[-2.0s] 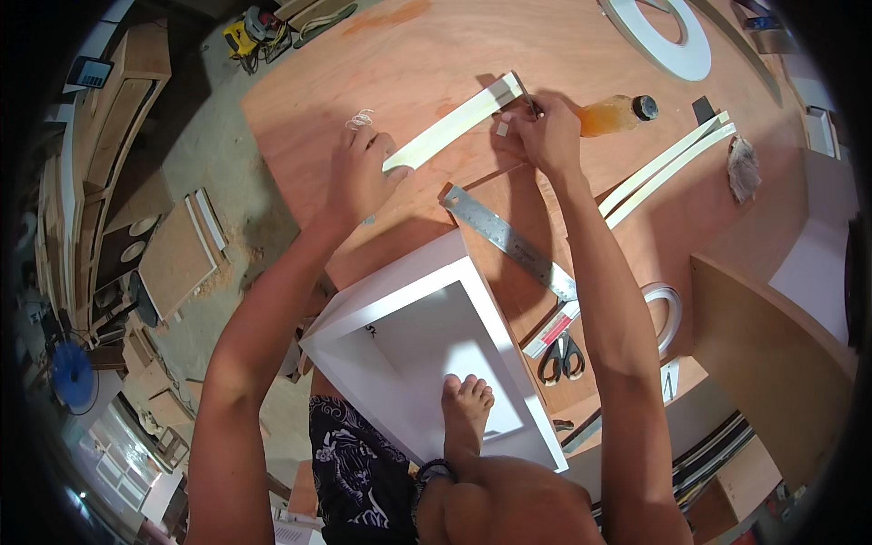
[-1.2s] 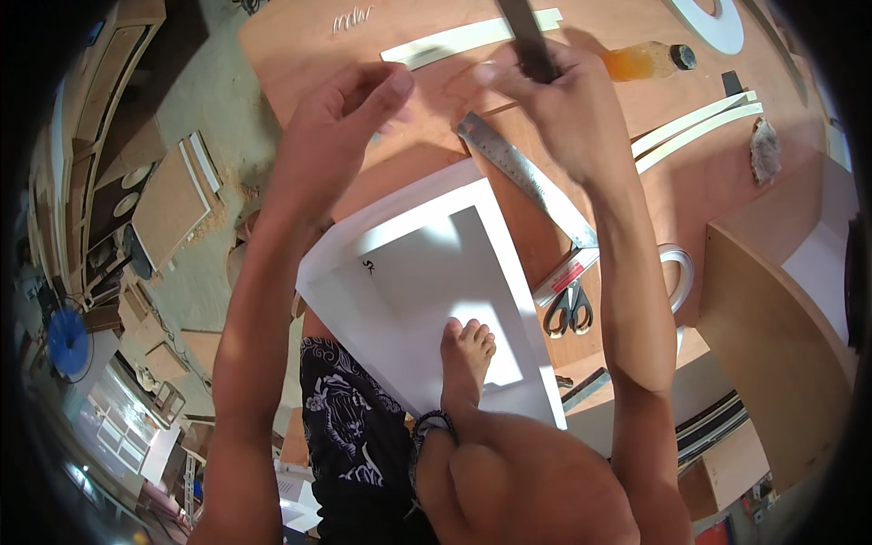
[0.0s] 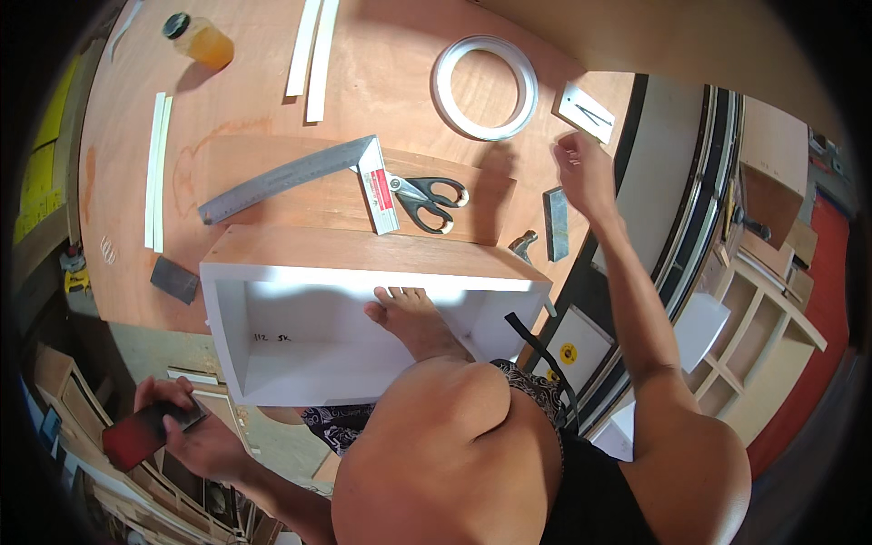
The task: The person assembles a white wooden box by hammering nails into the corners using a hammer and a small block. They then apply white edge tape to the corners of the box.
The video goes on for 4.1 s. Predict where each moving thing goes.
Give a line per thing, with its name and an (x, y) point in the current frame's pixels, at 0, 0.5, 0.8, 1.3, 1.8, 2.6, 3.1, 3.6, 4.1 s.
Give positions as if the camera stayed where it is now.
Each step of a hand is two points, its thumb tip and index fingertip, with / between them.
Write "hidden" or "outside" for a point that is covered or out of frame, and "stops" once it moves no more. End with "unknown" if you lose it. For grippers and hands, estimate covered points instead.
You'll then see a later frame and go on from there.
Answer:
red and black flat steel blade: (150, 431) (160, 378) (176, 369) (186, 353) (217, 347) (186, 351) (179, 346) (189, 347) (189, 348)
steel claw hammer: (526, 251) (526, 251) (539, 257) (285, 215) (160, 236) (218, 182) (234, 208) (234, 198) (227, 221)
left hand: (167, 420)/(149, 388) (166, 353)/(149, 326) (192, 336)/(168, 326) (189, 309)/(169, 313) (226, 283)/(194, 272) (225, 290)/(172, 311) (215, 287)/(171, 313) (223, 290)/(189, 285) (222, 290)/(177, 297)
right hand: (552, 146)/(559, 145) (536, 280)/(539, 269) (572, 258)/(579, 254) (387, 203)/(412, 181) (236, 262)/(227, 235) (237, 198)/(242, 175) (248, 226)/(234, 200) (247, 223)/(241, 196) (247, 237)/(234, 206)

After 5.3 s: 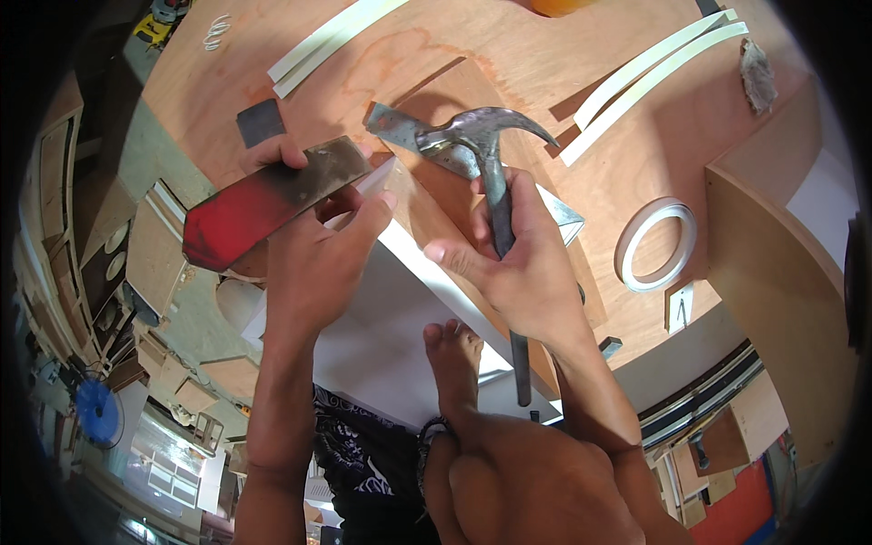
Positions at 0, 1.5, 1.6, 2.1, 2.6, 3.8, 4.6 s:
red and black flat steel blade: (275, 200) (206, 255) (213, 245) (254, 272) (266, 272) (291, 316) (286, 321)
steel claw hammer: (496, 193) (465, 171) (462, 168) (466, 174) (452, 183) stops
white wooden box: (406, 300) (394, 304) (394, 304) (388, 304) (389, 303) (401, 309) (401, 309)
left hand: (380, 202)/(316, 153) (219, 299)/(208, 184) (238, 289)/(209, 176) (301, 306)/(234, 207) (312, 298)/(239, 228) (353, 321)/(289, 277) (350, 325)/(285, 276)
right hand: (430, 244)/(475, 200) (413, 219)/(438, 186) (415, 221)/(436, 186) (396, 250)/(428, 177) (385, 247)/(429, 194) stops

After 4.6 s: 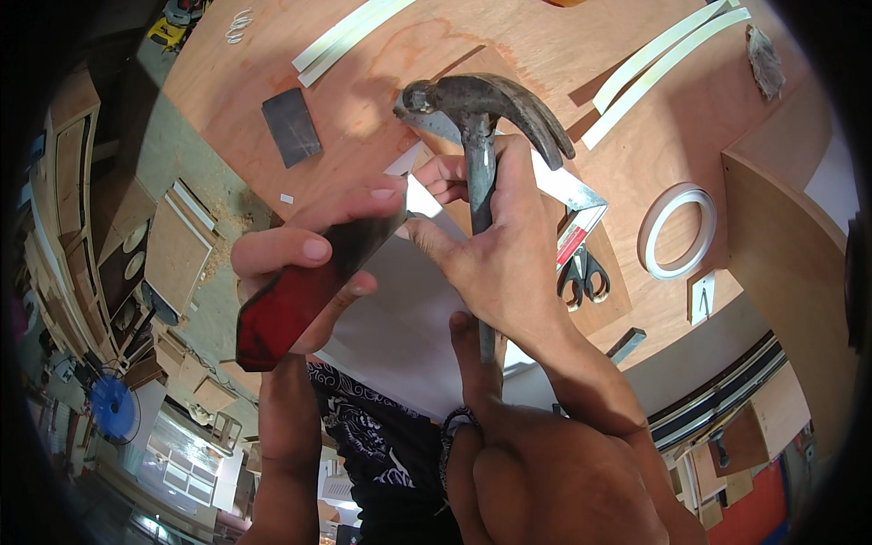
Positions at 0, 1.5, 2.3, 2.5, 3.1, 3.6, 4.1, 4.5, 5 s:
red and black flat steel blade: (313, 286) (318, 273) (341, 210) (347, 203) (355, 190) (341, 191) (352, 190) (366, 188) (377, 188)
steel claw hammer: (480, 163) (483, 164) (586, 164) (623, 192) (668, 250) (658, 253) hidden outside (239, 478)
left hand: (379, 293)/(315, 238) (389, 275)/(349, 210) (390, 231)/(360, 178) (387, 222)/(363, 175) (393, 217)/(378, 172) (381, 216)/(369, 170) (385, 215)/(377, 166) (397, 212)/(392, 158) (388, 207)/(391, 179)
right hand: (417, 221)/(461, 166) (418, 224)/(466, 170) (531, 173)/(555, 171) (593, 216)/(597, 196) (633, 298)/(635, 216) (639, 305)/(640, 245) unknown

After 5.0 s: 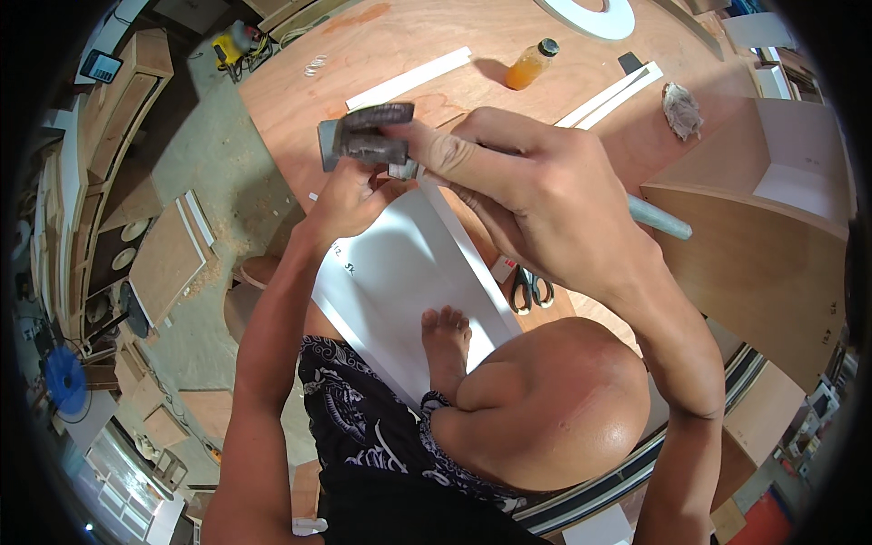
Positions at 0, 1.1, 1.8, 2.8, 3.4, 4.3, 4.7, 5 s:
red and black flat steel blade: (402, 169) hidden (384, 172) (390, 147) (359, 121) (369, 149) (381, 150) (382, 151)
steel claw hammer: (381, 138) (399, 135) (529, 107) (490, 164) (491, 183) (490, 189) stops
small white triangular tape offcut: hidden hidden hidden hidden (384, 134) (387, 111) stops
left hand: (406, 182)/(412, 165) (408, 180)/(412, 159) (396, 187)/(400, 150) (400, 167)/(390, 176) (308, 120)/(388, 101) (351, 127)/(387, 154) (375, 124)/(397, 157) (371, 126)/(395, 160)
right hand: (466, 180)/(389, 133) (469, 186)/(406, 133) (535, 147)/(532, 113) (475, 177)/(484, 165) (487, 191)/(484, 188) (486, 193)/(482, 190) stops

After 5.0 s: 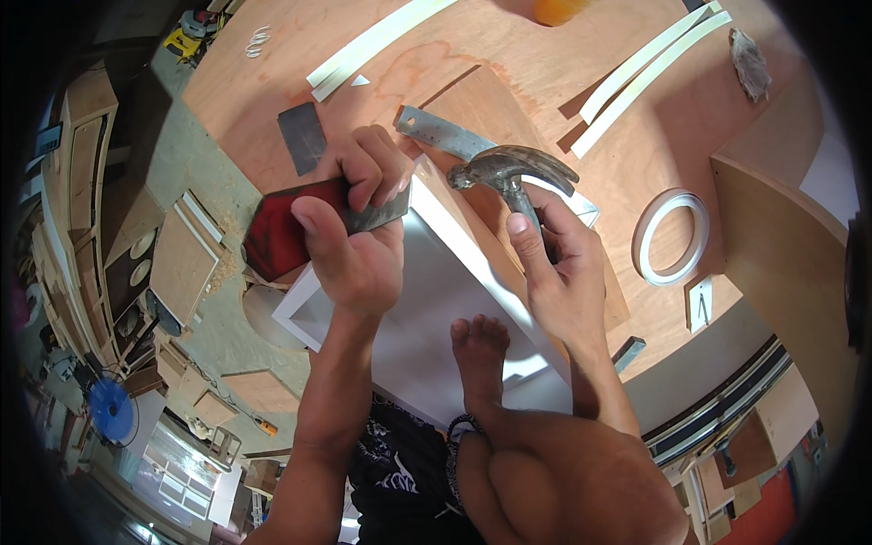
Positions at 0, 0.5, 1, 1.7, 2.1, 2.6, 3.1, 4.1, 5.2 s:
red and black flat steel blade: (322, 219) (328, 232) (355, 221) (361, 209) (345, 201) (362, 140) (377, 158) (318, 189) (333, 227)
steel claw hammer: (518, 198) (513, 194) (525, 164) (269, 351) (613, 157) (622, 208) (536, 207) (518, 205) (522, 199)
left hand: (273, 209)/(358, 204) (300, 209)/(364, 210) (396, 171)/(429, 156) (400, 165)/(411, 165) (385, 152)/(397, 187) (381, 151)/(361, 155) (402, 181)/(397, 166) (191, 230)/(330, 186) (224, 317)/(348, 212)
right hand: (511, 216)/(507, 194) (506, 214)/(503, 192) (568, 265)/(538, 190) (492, 371)/(336, 338) (668, 277)/(666, 109) (625, 241)/(612, 195) (539, 235)/(536, 200) (518, 231)/(514, 204) (524, 227)/(519, 196)

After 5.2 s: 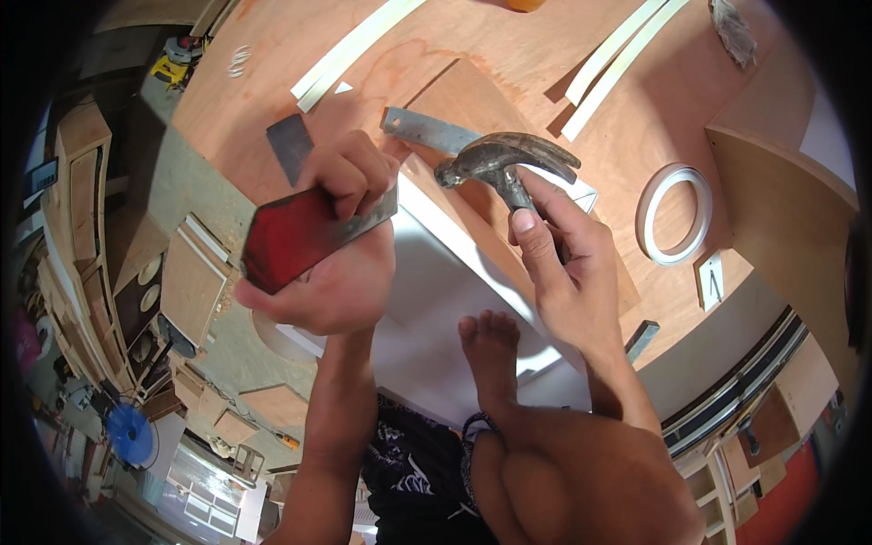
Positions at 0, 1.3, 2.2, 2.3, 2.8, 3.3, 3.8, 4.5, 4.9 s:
red and black flat steel blade: (316, 229) hidden hidden (295, 178) (278, 176) (254, 173) (371, 147) (350, 144) (399, 193)
steel claw hammer: (512, 185) (127, 385) (85, 433) (198, 391) (183, 429) (613, 108) (510, 166) (502, 173) (495, 170)
left hand: (215, 324)/(332, 213) (369, 187)/(358, 186) (367, 185)/(356, 185) (377, 184)/(366, 183) (371, 185)/(361, 186) (304, 156)/(301, 122) (387, 182)/(381, 173) (373, 178)/(366, 170) (385, 176)/(385, 166)
right hand: (516, 213)/(510, 183) (415, 299)/(355, 227) (496, 355)/(431, 307) (518, 360)/(451, 306) (516, 378)/(443, 330) (638, 157)/(620, 95) (523, 192)/(507, 153) (515, 197)/(500, 160) (505, 194)/(491, 158)

